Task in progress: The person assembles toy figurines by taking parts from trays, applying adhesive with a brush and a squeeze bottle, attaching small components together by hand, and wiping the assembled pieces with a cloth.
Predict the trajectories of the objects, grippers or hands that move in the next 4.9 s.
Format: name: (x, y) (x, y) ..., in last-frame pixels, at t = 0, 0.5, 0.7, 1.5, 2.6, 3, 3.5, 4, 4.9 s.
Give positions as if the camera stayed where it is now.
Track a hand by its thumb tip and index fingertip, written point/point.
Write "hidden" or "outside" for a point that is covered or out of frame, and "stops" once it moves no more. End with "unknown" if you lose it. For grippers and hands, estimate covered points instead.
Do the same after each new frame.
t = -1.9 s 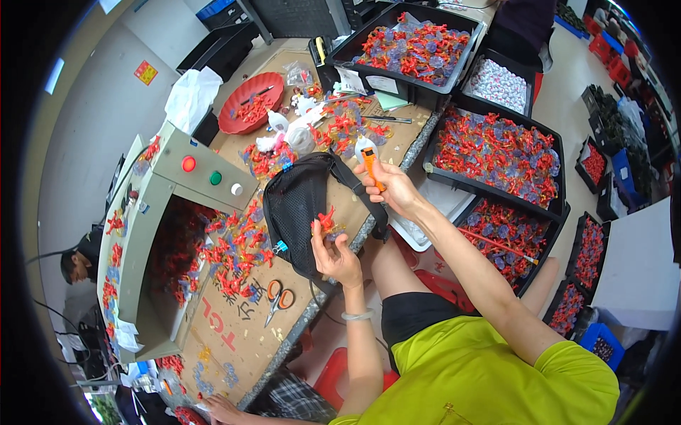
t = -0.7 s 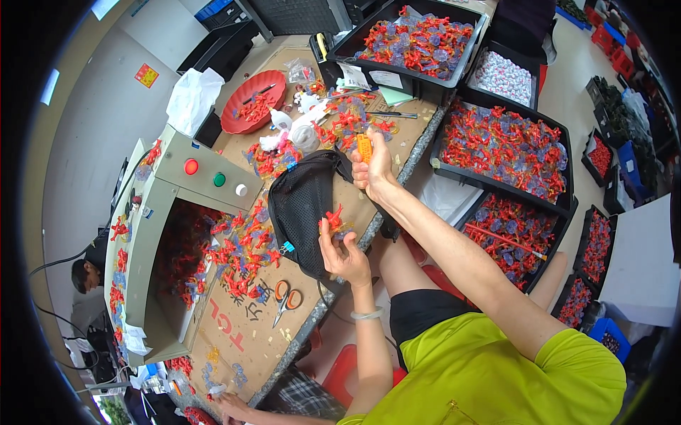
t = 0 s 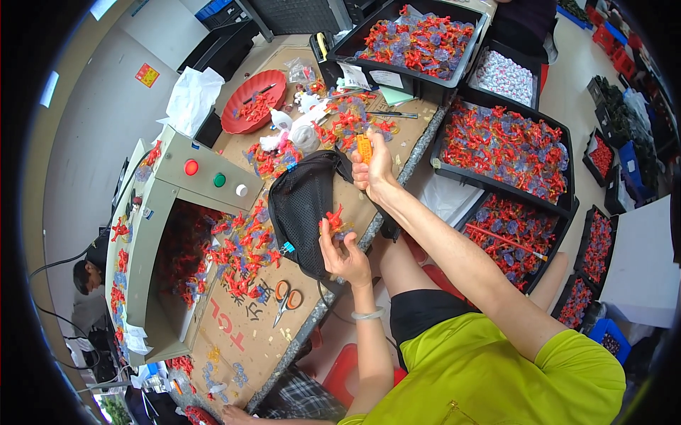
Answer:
red toy figurine with yellow and clear base: (337, 224) (337, 224) (338, 223) (338, 222) (502, 253) (523, 266) stops
orange lighter: (370, 154) (374, 160) (370, 164) (357, 165) stops
white glue squeeze bottle: (371, 144) (371, 144) (371, 144) (371, 144) (554, 277) (567, 291) (555, 286) (556, 286) hidden
left hand: (352, 231)/(322, 220) (350, 230)/(325, 221) (350, 228)/(325, 220) (351, 226)/(325, 218) (510, 269)/(484, 227) (530, 283)/(521, 249) stops

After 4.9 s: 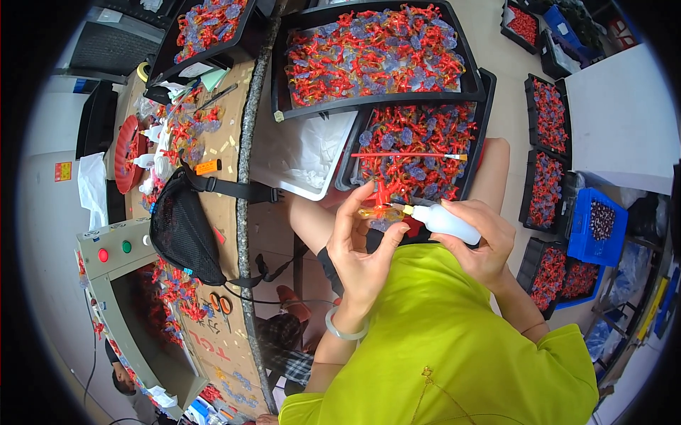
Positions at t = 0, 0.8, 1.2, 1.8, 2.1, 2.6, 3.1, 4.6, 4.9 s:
red toy figurine with yellow and clear base: (382, 207) (381, 207) (381, 206) (365, 200) (308, 217) (279, 253) (337, 218) (356, 239) (291, 258)
white glue squeeze bottle: hidden (446, 223) (447, 225) (455, 210) (390, 155) (210, 137) (208, 146) stops
left hand: (407, 224)/(369, 185) (407, 223)/(366, 184) (406, 223)/(366, 183) (394, 216)/(346, 176) (335, 227)/(275, 208) (294, 265)/(256, 259) (347, 239)/(325, 225) (380, 265)/(350, 202) (310, 283)/(286, 233)

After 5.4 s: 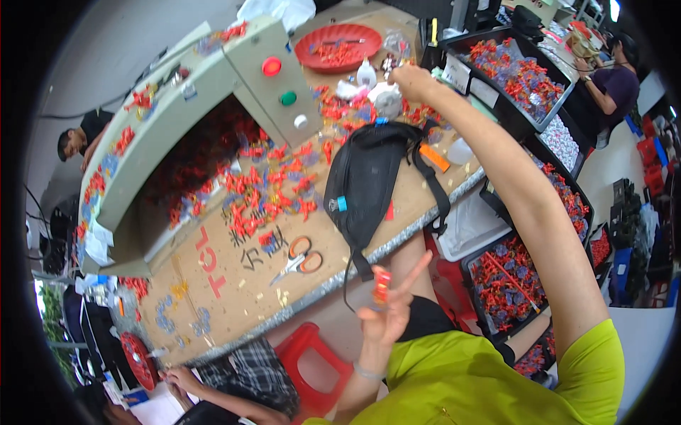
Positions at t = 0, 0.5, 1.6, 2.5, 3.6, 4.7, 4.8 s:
red toy figurine with yellow and clear base: (381, 285) (357, 280) (409, 284) (517, 321) (526, 323) (526, 306) (525, 305)
left hand: (365, 313)/(382, 267) (348, 307)/(347, 255) (373, 309)/(405, 252) (523, 342)/(523, 300) (525, 343)/(537, 305) (520, 318)/(531, 282) (520, 316)/(531, 282)
right hand: (402, 84)/(392, 80) (390, 84)/(388, 85) (472, 261)/(445, 257) (525, 332)/(529, 322) (525, 324)/(521, 318) (556, 309)/(546, 314) (558, 307)/(544, 313)

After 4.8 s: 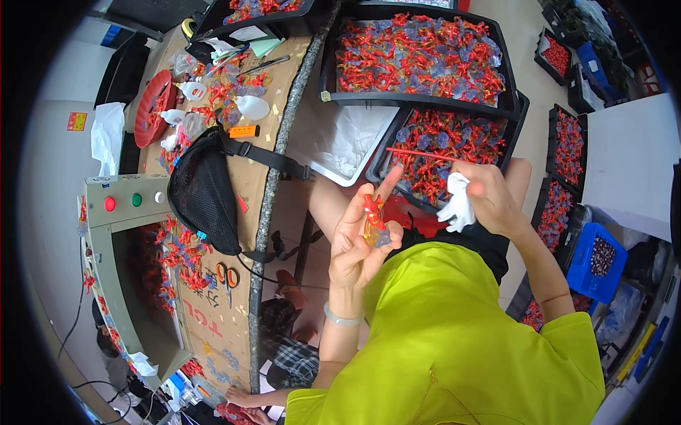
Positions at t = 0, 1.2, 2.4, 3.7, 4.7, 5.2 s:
red toy figurine with yellow and clear base: (373, 221) (351, 212) (348, 218) (401, 221) (406, 205) (412, 208)
crumpled white wiping tissue: (458, 202) (420, 155) (194, 91) stops
left hand: (360, 246)/(376, 184) (347, 240)/(355, 186) (373, 226)/(336, 200) (424, 245)/(403, 198) (413, 221)/(392, 197) (401, 216)/(389, 194)
right hand: (460, 185)/(465, 191) (416, 150)/(422, 135) (346, 178)/(345, 175) (413, 210)/(406, 205) (419, 195)/(412, 192) (426, 204)/(426, 200)

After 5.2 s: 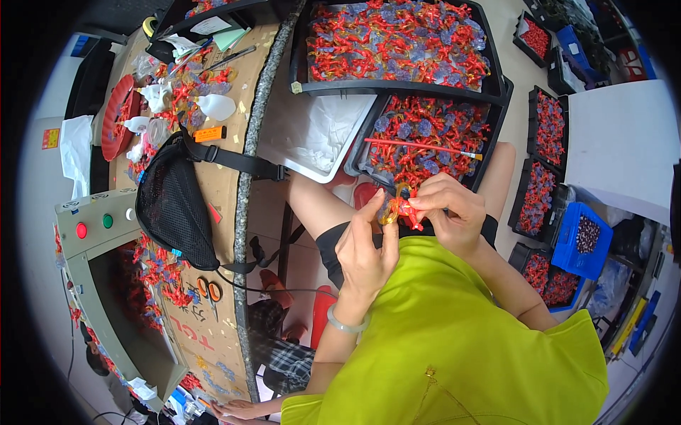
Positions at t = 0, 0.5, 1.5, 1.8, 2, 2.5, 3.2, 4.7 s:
red toy figurine with yellow and clear base: (400, 209) (403, 213) (401, 220) (327, 217) (286, 239) (275, 255) (368, 202) (379, 208)
left hand: (388, 217)/(374, 196) (387, 222)/(381, 199) (391, 224)/(393, 198) (318, 230)/(314, 201) (282, 255)/(274, 228) (275, 275)/(262, 242) (372, 213)/(353, 191) (386, 217)/(372, 201)
right hand: (415, 203)/(415, 200) (422, 203)/(419, 204) (389, 201)/(400, 207) (309, 158)/(318, 158) (235, 189)/(232, 181) (231, 196)/(227, 189) (395, 210)/(393, 200) (403, 212)/(421, 214)

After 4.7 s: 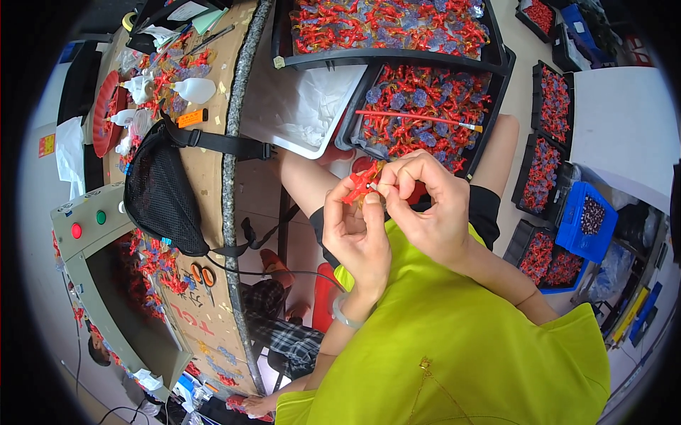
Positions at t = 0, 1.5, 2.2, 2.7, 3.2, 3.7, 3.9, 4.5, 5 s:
red toy figurine with yellow and clear base: (364, 184) (366, 183) (367, 182) (368, 181) (368, 178) (356, 180) (318, 186) (250, 253) (260, 226)
small thin stick: (373, 186) (379, 184) (380, 183) (382, 184) (378, 183) (375, 184) (370, 111) (194, 194) (163, 67)
left hand: (373, 194)/(357, 177) (370, 193)/(359, 174) (373, 194)/(360, 176) (375, 192)/(359, 172) (372, 189)/(357, 168) (356, 191)/(344, 171) (312, 194)/(322, 174) (248, 262)/(249, 243) (258, 234)/(260, 215)
right hand: (390, 188)/(409, 190) (389, 190)/(409, 184) (393, 191)/(410, 185) (397, 188)/(416, 190) (395, 186)/(420, 193) (391, 188)/(407, 187) (384, 115)/(403, 115) (207, 192)/(202, 188) (171, 56)/(168, 54)

